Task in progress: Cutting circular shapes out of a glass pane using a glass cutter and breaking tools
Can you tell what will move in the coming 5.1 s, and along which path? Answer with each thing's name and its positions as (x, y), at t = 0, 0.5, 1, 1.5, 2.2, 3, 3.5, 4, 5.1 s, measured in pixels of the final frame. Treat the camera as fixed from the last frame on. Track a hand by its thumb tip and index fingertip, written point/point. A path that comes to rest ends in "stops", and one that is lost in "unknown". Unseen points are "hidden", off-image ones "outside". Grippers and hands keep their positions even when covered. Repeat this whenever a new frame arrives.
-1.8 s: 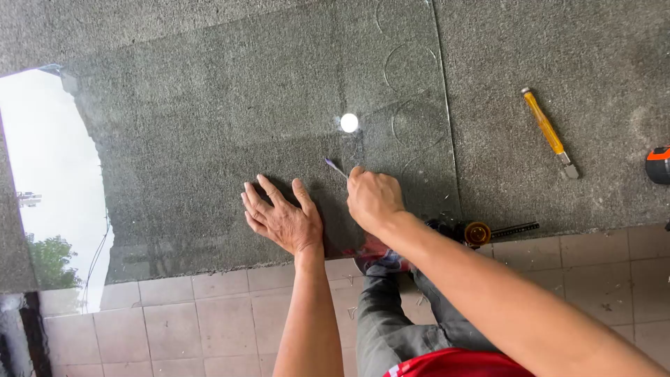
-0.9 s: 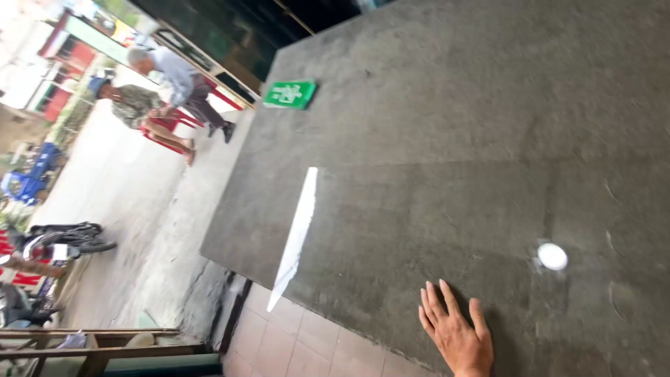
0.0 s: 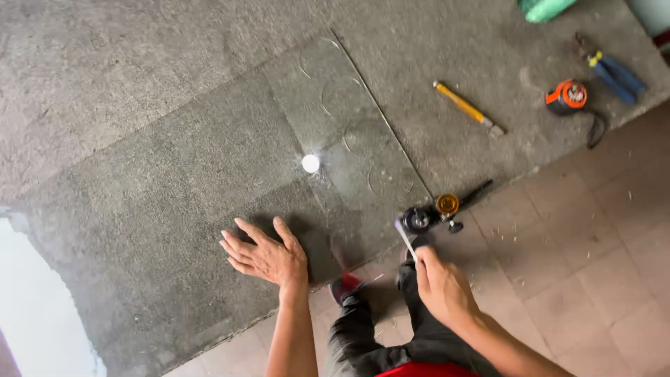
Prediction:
purple-tipped swab stick: (406, 240) (416, 263) (435, 257) (404, 234) (450, 197) (337, 137) stops
black and orange circle cutter: (442, 213) (442, 213) (442, 213) (442, 213) (442, 213) (442, 213) (443, 214) (447, 233) (404, 234)
right hand: (417, 265)/(419, 265) (423, 293)/(420, 291) (443, 286)/(440, 286) (415, 260)/(410, 270) (478, 180)/(485, 189) (459, 142)/(460, 147) (490, 200)/(485, 206) (497, 220)/(499, 211) (376, 288)/(391, 304)

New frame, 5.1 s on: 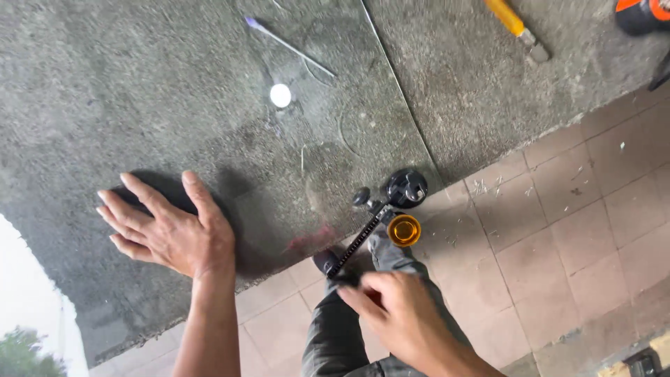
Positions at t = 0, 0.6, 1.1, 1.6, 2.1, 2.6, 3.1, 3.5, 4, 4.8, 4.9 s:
black and orange circle cutter: (389, 210) (336, 252) (387, 174) (440, 170) (448, 180) (419, 201) (413, 186) (412, 186) (408, 187) (89, 141) (81, 138)
yellow-handled glass cutter: (505, 13) (505, 13) (505, 13) (505, 13) (505, 13) (505, 13) (505, 13) (505, 13) (505, 13) (483, 42) (470, 86)
left hand: (189, 173)/(124, 175) (183, 173)/(111, 178) (182, 172)/(111, 177) (182, 169)/(112, 171) (186, 174)/(118, 177) (432, 218)/(394, 166) (443, 194)/(412, 165) (439, 194)/(408, 178) (426, 205)/(411, 175) (109, 162)/(87, 161) (98, 160)/(71, 157)
right hand: (343, 286)/(363, 308) (363, 237)/(331, 196) (376, 157)/(396, 85) (450, 150)/(509, 118) (469, 171)/(514, 146) (411, 196)/(408, 178) (401, 199)/(402, 176) (404, 198)/(406, 177) (409, 196)/(421, 177) (484, 48)/(489, 43) (473, 92)/(479, 85)

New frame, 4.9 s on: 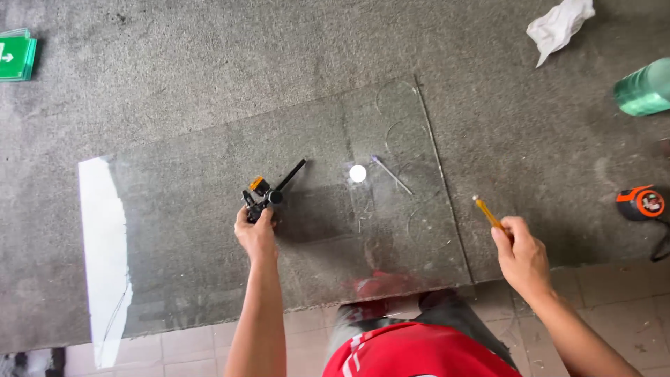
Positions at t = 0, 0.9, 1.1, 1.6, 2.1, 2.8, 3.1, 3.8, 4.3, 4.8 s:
purple-tipped swab stick: (393, 175) (393, 175) (393, 175) (393, 175) (393, 175) (351, 164) (343, 173) stops
black and orange circle cutter: (266, 196) (262, 179) stops
yellow-handled glass cutter: (496, 224) (488, 313) (483, 304) (460, 300) (477, 296) (522, 253) (491, 173) (407, 77) (388, 70) (387, 70)
left hand: (270, 209)/(257, 204) (226, 331)/(229, 344) (221, 317)/(226, 337) (265, 326)/(263, 337) (361, 299)/(349, 297) (347, 183)/(346, 184) (322, 185)/(306, 185) (291, 187)/(260, 186) stops
right hand: (497, 229)/(503, 225) (467, 306)/(469, 311) (465, 301)/(467, 309) (461, 315)/(468, 316) (482, 314)/(485, 312) (500, 248)/(487, 245) (465, 167)/(464, 178) (387, 78)/(389, 77) (372, 68)/(379, 73) (374, 70)/(381, 74)

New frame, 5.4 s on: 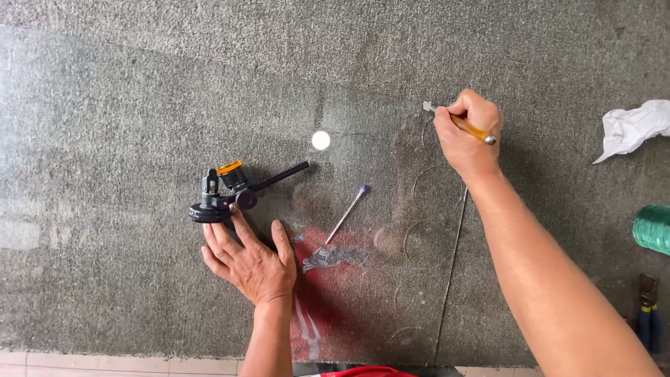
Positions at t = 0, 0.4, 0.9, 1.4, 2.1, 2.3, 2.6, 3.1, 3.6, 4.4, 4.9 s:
yellow-handled glass cutter: (460, 123) (457, 135) (455, 156) (452, 182) (443, 214) (442, 222) (439, 237) (435, 265) (430, 291) (422, 339) (417, 364)
left hand: (277, 224)/(232, 207) (277, 224)/(232, 210) (276, 225)/(231, 211) (276, 226)/(230, 212) (275, 227)/(229, 213) (274, 227)/(229, 214) (274, 228)/(228, 214) (274, 229)/(228, 215) (273, 230)/(228, 216) (274, 232)/(230, 219) (274, 234)/(233, 221)
right hand: (446, 108)/(452, 116) (444, 120)/(450, 128) (441, 140)/(446, 150) (437, 165)/(443, 175) (430, 196)/(435, 208) (429, 205)/(435, 216) (427, 219)/(432, 231) (424, 246)/(427, 259) (419, 270)/(423, 286) (410, 317)/(415, 333) (406, 338)/(410, 355)

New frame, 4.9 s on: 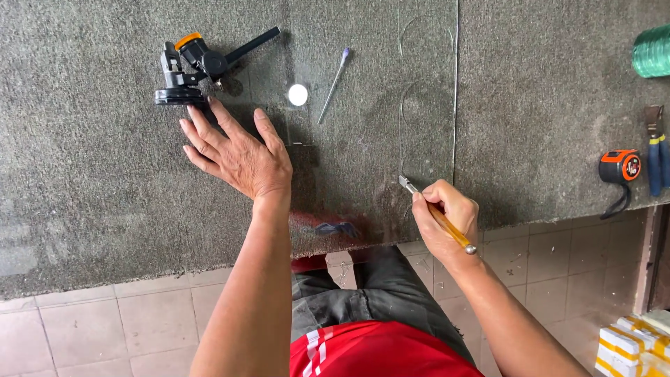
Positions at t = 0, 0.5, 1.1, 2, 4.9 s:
yellow-handled glass cutter: (437, 214) (440, 248) (464, 323) (434, 256) (648, 154)
large glass pane: (201, 94) (201, 94) (201, 94) (216, 108) (416, 222)
glass strip scored with circles: hidden hidden hidden (432, 117) (468, 87)
left hand: (259, 112)/(210, 100) (260, 148)/(208, 135) (360, 264)/(360, 265) (348, 246)/(375, 249) unknown
right hand: (421, 193)/(428, 207) (423, 227)/(432, 241) (434, 314)/(433, 319) (411, 248)/(415, 267) (649, 147)/(638, 150)

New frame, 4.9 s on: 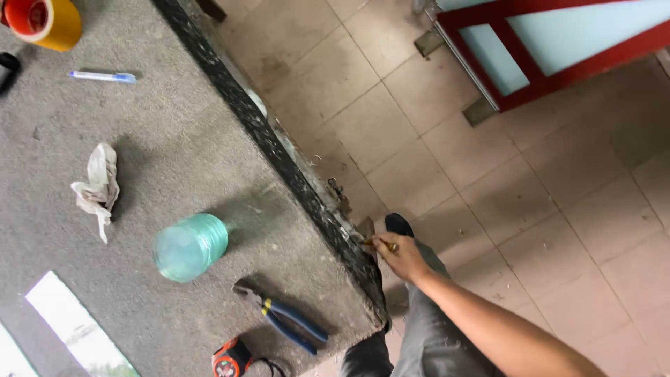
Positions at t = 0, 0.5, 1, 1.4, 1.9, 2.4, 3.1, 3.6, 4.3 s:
yellow-handled glass cutter: (381, 244) (402, 217) (217, 362) outside outside outside outside outside outside
glass strip scored with circles: (84, 335) (84, 335) (84, 335) (116, 349) (117, 360) (109, 371) (114, 373) outside outside
right hand: (372, 240)/(369, 244) (389, 214)/(388, 210) (218, 370)/(208, 358) outside outside outside outside outside outside

